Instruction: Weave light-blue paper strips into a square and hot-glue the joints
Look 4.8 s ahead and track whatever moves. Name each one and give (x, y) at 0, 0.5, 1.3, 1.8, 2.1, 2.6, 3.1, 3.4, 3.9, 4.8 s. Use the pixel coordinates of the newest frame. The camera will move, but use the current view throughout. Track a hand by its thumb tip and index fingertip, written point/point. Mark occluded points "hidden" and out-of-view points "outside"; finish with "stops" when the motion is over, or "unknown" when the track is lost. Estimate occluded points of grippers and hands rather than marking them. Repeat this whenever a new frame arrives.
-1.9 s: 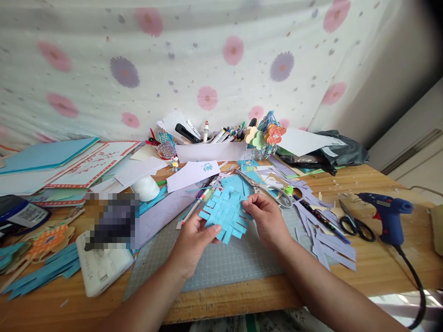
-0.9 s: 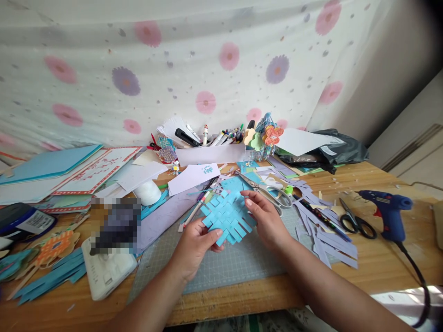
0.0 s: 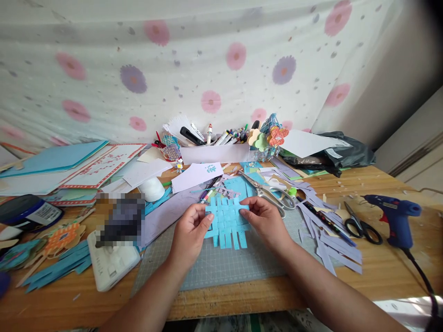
woven light-blue paper square: (228, 220) (225, 223) (225, 227) (226, 228) (227, 227) (232, 241) (238, 255) stops
left hand: (213, 214)/(211, 213) (207, 211)/(205, 218) (211, 211)/(207, 217) (212, 214)/(207, 221) (212, 212)/(208, 221) (220, 221)/(216, 229) (224, 232)/(223, 239) (223, 235)/(223, 241) (217, 232)/(220, 228) outside/(245, 254)
right hand: (240, 211)/(241, 205) (238, 213)/(240, 207) (237, 215)/(240, 209) (237, 215)/(240, 211) (239, 214)/(241, 210) (236, 216)/(231, 209) (231, 227)/(228, 224) (230, 229)/(227, 228) (241, 223)/(236, 217) (251, 243)/(248, 244)

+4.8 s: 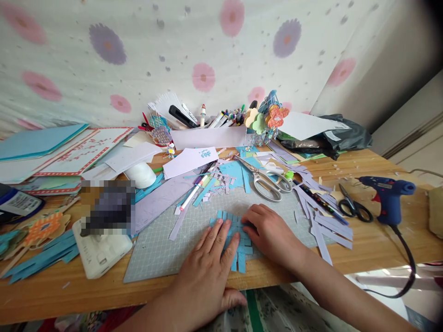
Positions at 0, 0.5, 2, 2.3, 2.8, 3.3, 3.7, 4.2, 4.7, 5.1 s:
blue hot glue gun: (389, 193) (389, 193) (274, 211) (270, 212) (274, 222) (269, 217) (268, 219) (286, 216) (292, 218) (279, 217)
left hand: (247, 309)/(241, 238) (240, 305)/(239, 237) (236, 290)/(240, 237) (236, 290)/(239, 236) (234, 288)/(239, 238) stops
right hand: (247, 227)/(244, 228) (246, 229)/(242, 230) (270, 225)/(280, 230) (268, 230)/(275, 233) (275, 243)/(277, 242) (270, 234)/(262, 227) (273, 235)/(267, 232) (285, 233)/(284, 233) (292, 235)/(297, 238) (278, 236)/(279, 236)

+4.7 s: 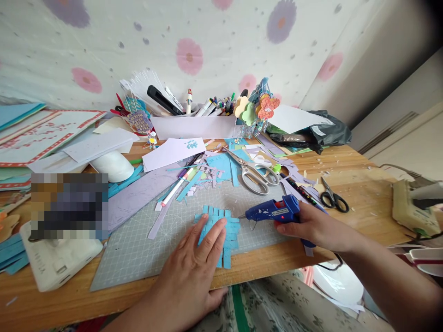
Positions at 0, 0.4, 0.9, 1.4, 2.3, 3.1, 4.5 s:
blue hot glue gun: (279, 211) (266, 211) (262, 213) (285, 207) (254, 203) (245, 199) (249, 206)
left hand: (217, 280)/(226, 233) (218, 282)/(226, 235) (218, 285)/(227, 233) (228, 291)/(227, 232) (214, 281)/(226, 232) (217, 286)/(226, 232) (217, 286)/(226, 232)
right hand: (278, 228)/(282, 231) (264, 230)/(265, 229) (264, 228)/(260, 225) (282, 225)/(285, 225) (250, 221)/(253, 222) (243, 215)/(245, 215) (251, 223)/(255, 222)

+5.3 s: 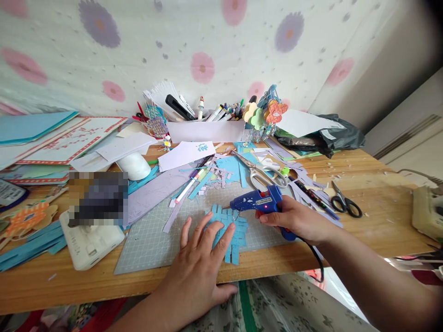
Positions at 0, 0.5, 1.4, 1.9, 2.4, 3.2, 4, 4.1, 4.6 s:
woven light-blue paper square: (227, 231) (223, 232) (214, 233) (216, 234) (213, 233) (212, 234) (208, 230) stops
blue hot glue gun: (263, 202) (263, 201) (280, 206) (284, 213) (269, 223) hidden (282, 219) (279, 219) (266, 213)
left hand: (235, 284)/(234, 229) (206, 231)/(213, 211) (201, 206)/(208, 212) (225, 215)/(222, 223) (219, 225)/(221, 229) (215, 230)/(223, 225) (210, 244)/(226, 234) (210, 244)/(226, 235) (209, 244)/(218, 241)
right hand: (259, 221)/(261, 219) (255, 217)/(257, 218) (274, 221)/(271, 222) (278, 228)/(277, 228) (267, 243)/(262, 241) unknown

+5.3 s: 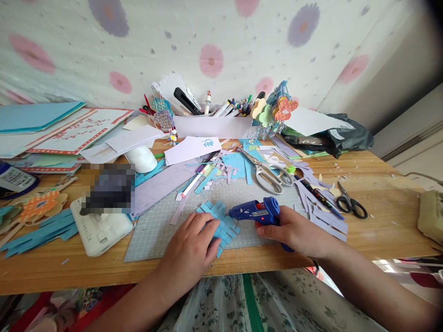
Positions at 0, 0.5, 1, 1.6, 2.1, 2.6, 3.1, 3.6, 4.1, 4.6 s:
blue hot glue gun: (262, 212) (258, 215) (264, 211) (258, 201) (251, 204) (245, 207) (248, 207) (223, 184) (215, 187) (215, 192)
left hand: (216, 237)/(222, 226) (216, 236)/(222, 219) (215, 237)/(224, 220) (215, 238)/(218, 230) (214, 239)/(216, 229) (216, 239)/(216, 229) (215, 238)/(216, 228) (213, 239)/(216, 226) (214, 240)/(216, 227) (205, 239)/(206, 224)
right hand: (257, 230)/(259, 232) (256, 231)/(248, 227) (264, 230)/(266, 229) (253, 217)/(256, 219) (248, 220)/(245, 221) (243, 221)/(244, 222) (246, 223)/(246, 225) (222, 198)/(221, 184) (218, 200)/(215, 188) (218, 201)/(216, 192)

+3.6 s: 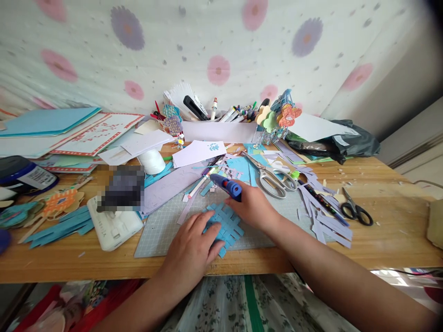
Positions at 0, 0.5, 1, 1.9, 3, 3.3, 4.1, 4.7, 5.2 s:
blue hot glue gun: (228, 186) (220, 189) (220, 194) (219, 194) (231, 190) (260, 197) (287, 218) (277, 223) (271, 221)
left hand: (218, 239)/(221, 227) (219, 240)/(221, 228) (210, 238)/(211, 225) (204, 247)/(201, 234) (201, 239)/(215, 221) (227, 253)/(231, 232) (227, 239)/(235, 225) stops
right hand: (227, 200)/(226, 187) (223, 202)/(220, 191) (222, 203)/(221, 195) (225, 204)/(222, 197) (231, 202)/(229, 195) (254, 209)/(255, 204) (278, 232)/(279, 235) (271, 238)/(273, 239) (269, 237)/(264, 234)

